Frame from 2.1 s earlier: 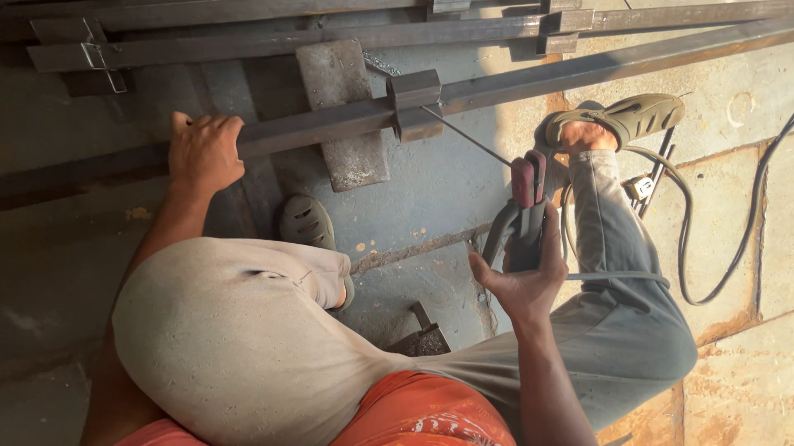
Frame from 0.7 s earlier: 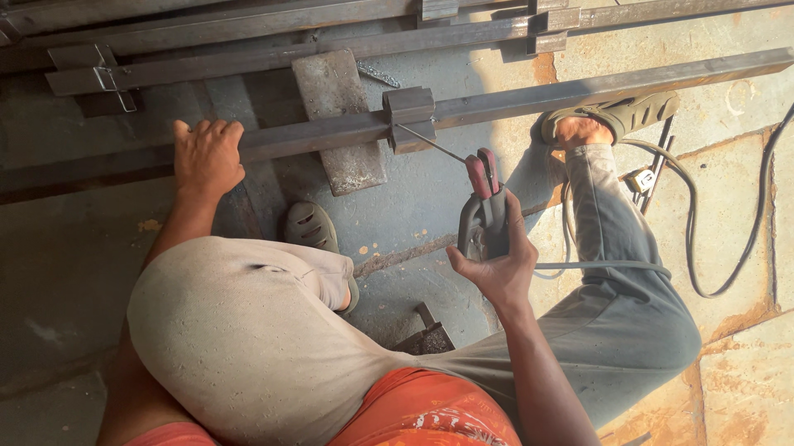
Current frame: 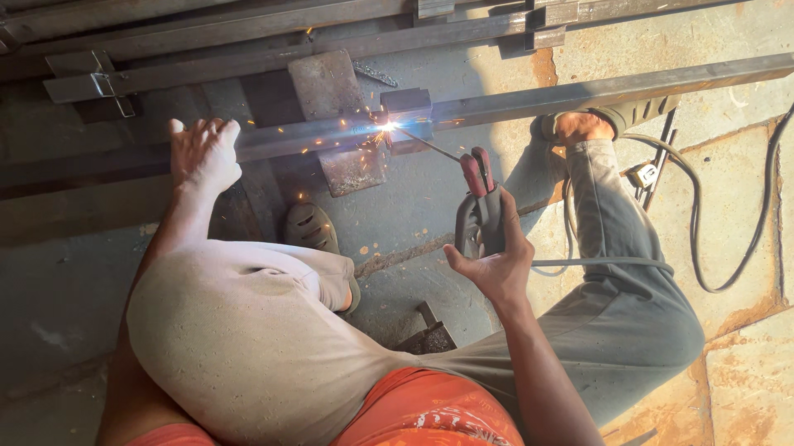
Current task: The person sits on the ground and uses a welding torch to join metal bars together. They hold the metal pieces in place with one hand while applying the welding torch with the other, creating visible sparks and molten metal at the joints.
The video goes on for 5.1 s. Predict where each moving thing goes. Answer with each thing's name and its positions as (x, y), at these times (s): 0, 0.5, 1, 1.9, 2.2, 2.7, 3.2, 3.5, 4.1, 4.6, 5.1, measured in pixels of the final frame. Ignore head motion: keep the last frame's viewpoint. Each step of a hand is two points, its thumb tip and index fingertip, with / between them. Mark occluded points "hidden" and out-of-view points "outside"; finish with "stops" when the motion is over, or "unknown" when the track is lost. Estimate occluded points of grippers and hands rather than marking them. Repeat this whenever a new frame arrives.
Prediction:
red and black welding electrode holder with rod: (483, 203) (485, 200) (484, 198) (489, 193) (487, 190) (487, 189) (487, 188) (487, 189) (500, 192) (497, 189) (492, 192)
left hand: (225, 149)/(232, 135) (224, 152)/(233, 134) (223, 152)/(232, 135) (227, 153)/(233, 135) (227, 159)/(233, 136) (228, 157)/(233, 135) (227, 157)/(233, 138) (225, 153)/(232, 139) (228, 159)/(233, 140) (232, 164)/(232, 139) (223, 154)/(232, 142)
right hand: (446, 246)/(501, 186) (447, 245)/(503, 184) (448, 242)/(501, 182) (448, 236)/(505, 178) (450, 236)/(503, 178) (450, 235)/(504, 179) (450, 233)/(504, 178) (450, 233)/(506, 177) (458, 234)/(516, 179) stops

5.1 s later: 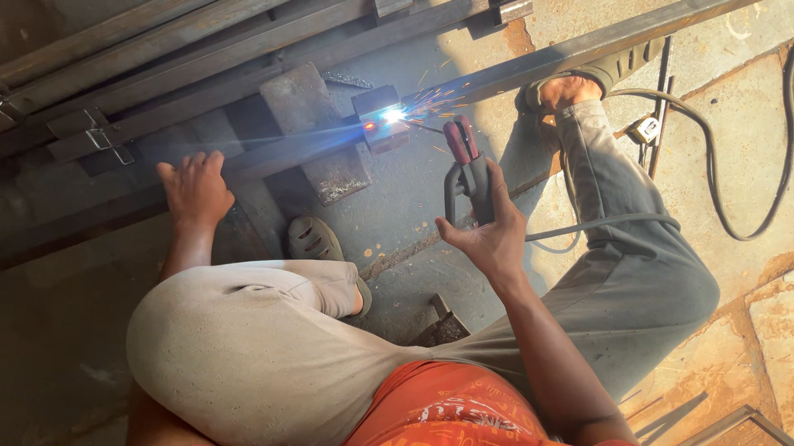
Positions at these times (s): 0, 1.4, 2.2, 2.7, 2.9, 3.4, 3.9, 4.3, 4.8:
long square steel bar with bracket: (381, 119) (378, 119) (379, 121) (377, 111) (376, 102) (384, 106) (388, 112) stops
red and black welding electrode holder with rod: (471, 173) (462, 175) (463, 177) (481, 184) (483, 183) (478, 175) (456, 167) (450, 166) (448, 165)
left hand: (214, 181)/(220, 168) (212, 179)/(218, 165) (216, 182)/(218, 156) (214, 176)/(224, 148) (216, 169)/(222, 141) (224, 175)/(229, 154) stops
right hand: (440, 221)/(491, 156) (433, 224)/(483, 157) (435, 225)/(486, 160) (446, 233)/(502, 169) (445, 231)/(501, 168) (441, 225)/(496, 160) (429, 224)/(474, 153) (423, 222)/(469, 153) (421, 218)/(465, 150)

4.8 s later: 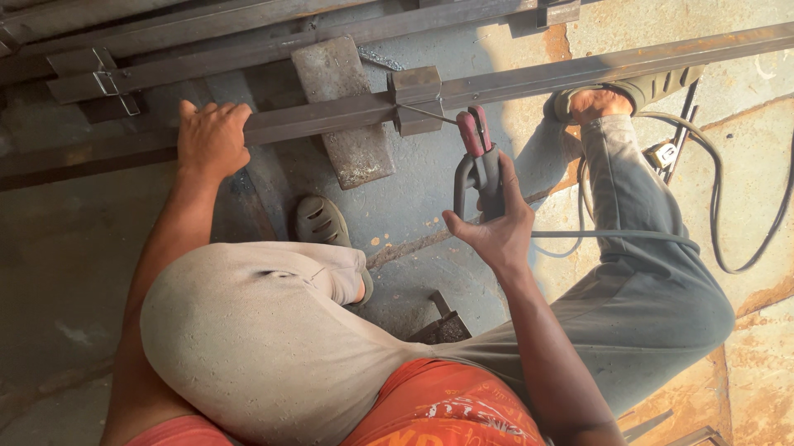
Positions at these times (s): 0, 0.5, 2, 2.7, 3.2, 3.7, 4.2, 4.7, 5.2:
left hand: (232, 135)/(240, 123) (232, 134)/(241, 122) (235, 141)/(244, 120) (234, 148)/(244, 125) stops

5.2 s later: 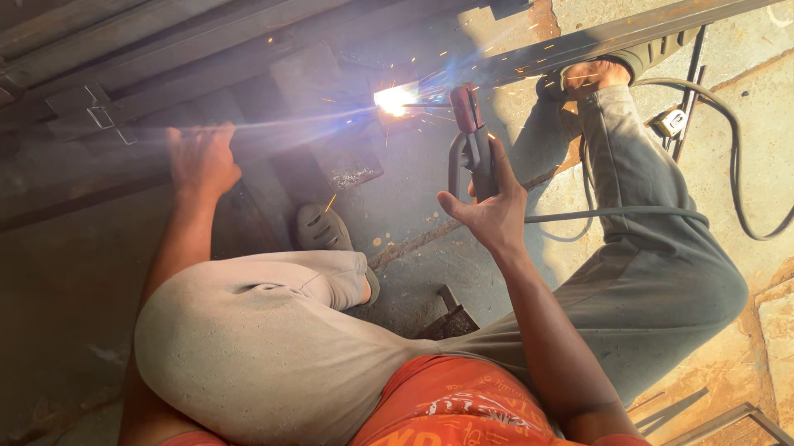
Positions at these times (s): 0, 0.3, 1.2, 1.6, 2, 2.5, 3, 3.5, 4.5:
right hand: (439, 196)/(489, 133) (450, 196)/(507, 136) (448, 192)/(500, 133) (443, 193)/(498, 133) (441, 195)/(497, 133) (442, 195)/(497, 133) (440, 195)/(497, 135) (439, 195)/(495, 133) (443, 198)/(503, 138)

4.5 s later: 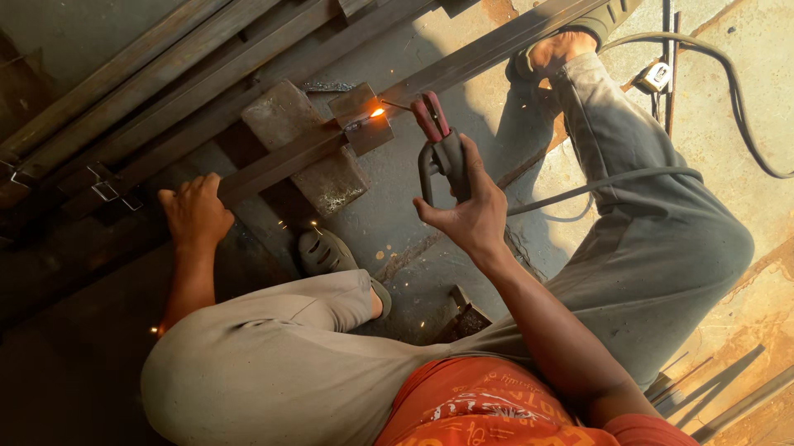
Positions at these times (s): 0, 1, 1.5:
long square steel bar with bracket: (361, 119) (356, 107) (347, 99)
red and black welding electrode holder with rod: (443, 147) (476, 142) (498, 136)
right hand: (419, 202)/(465, 133) (440, 200)/(491, 127) (456, 193)/(519, 128)

